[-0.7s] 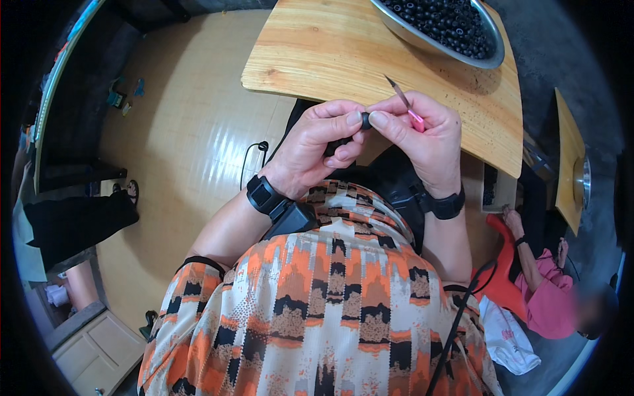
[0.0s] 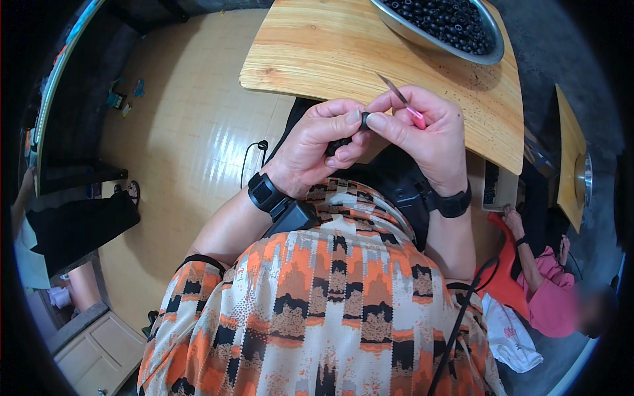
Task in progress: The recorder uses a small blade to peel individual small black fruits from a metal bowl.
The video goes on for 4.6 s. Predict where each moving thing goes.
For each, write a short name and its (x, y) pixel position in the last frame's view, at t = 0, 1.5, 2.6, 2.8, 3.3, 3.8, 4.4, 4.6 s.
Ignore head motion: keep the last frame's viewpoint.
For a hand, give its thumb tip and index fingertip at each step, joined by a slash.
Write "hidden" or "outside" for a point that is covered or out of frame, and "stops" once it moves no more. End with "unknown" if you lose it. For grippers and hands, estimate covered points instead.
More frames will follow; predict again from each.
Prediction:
small knife with pink handle: (408, 107) (375, 124) (387, 117) (399, 96) (462, 26) (477, 31) (396, 122) (397, 129)
handful of small black fruits: (336, 146) (334, 140) (331, 143) (330, 144) (322, 123) (325, 131) (341, 141) (341, 144)
left hand: (351, 110)/(365, 117) (346, 106)/(360, 110) (348, 115)/(355, 117) (345, 117)/(353, 123) (328, 96)/(348, 96) (339, 104)/(345, 109) (349, 109)/(366, 123) (348, 114)/(364, 123)
right hand: (375, 121)/(374, 111) (372, 131)/(387, 133) (357, 124)/(360, 120) (380, 88)/(384, 93) (462, 31)/(466, 30) (467, 33)/(474, 32) (373, 124)/(379, 112) (370, 131)/(374, 117)

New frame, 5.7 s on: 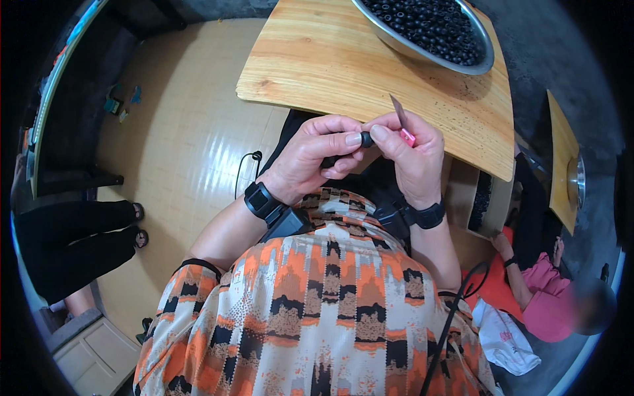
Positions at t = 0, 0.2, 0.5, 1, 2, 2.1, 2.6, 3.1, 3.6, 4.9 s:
small knife with pink handle: (405, 130) (408, 123) (391, 127) (371, 148) (371, 124) (400, 102) (389, 130) (386, 123) (455, 46) (384, 156)
handful of small black fruits: (331, 160) (331, 157) (324, 152) (324, 155) (318, 162) (316, 165) (320, 160) (324, 154) (327, 149) (331, 157)
small round black fruit: (366, 140) (363, 133) (353, 125) (354, 129) (349, 143) (349, 148) (351, 140) (356, 145) hidden hidden
small round black fruit: hidden hidden hidden hidden hidden hidden hidden hidden (350, 131) (367, 138)
left hand: (353, 135)/(362, 136) (350, 128)/(362, 136) (340, 124)/(356, 123) (337, 128)/(354, 122) (339, 136)/(350, 144) (340, 145)/(345, 160) (337, 134)/(354, 134) (342, 139)/(359, 139) (335, 125)/(355, 134) (356, 129)/(362, 136)
right hand: (376, 132)/(371, 127) (380, 124)/(374, 122) (390, 136)/(385, 138) (365, 158)/(378, 156) (379, 132)/(387, 138) (397, 111)/(403, 122) (358, 149)/(360, 127) (362, 132)/(362, 138) (451, 48)/(454, 50) (379, 150)/(381, 138)

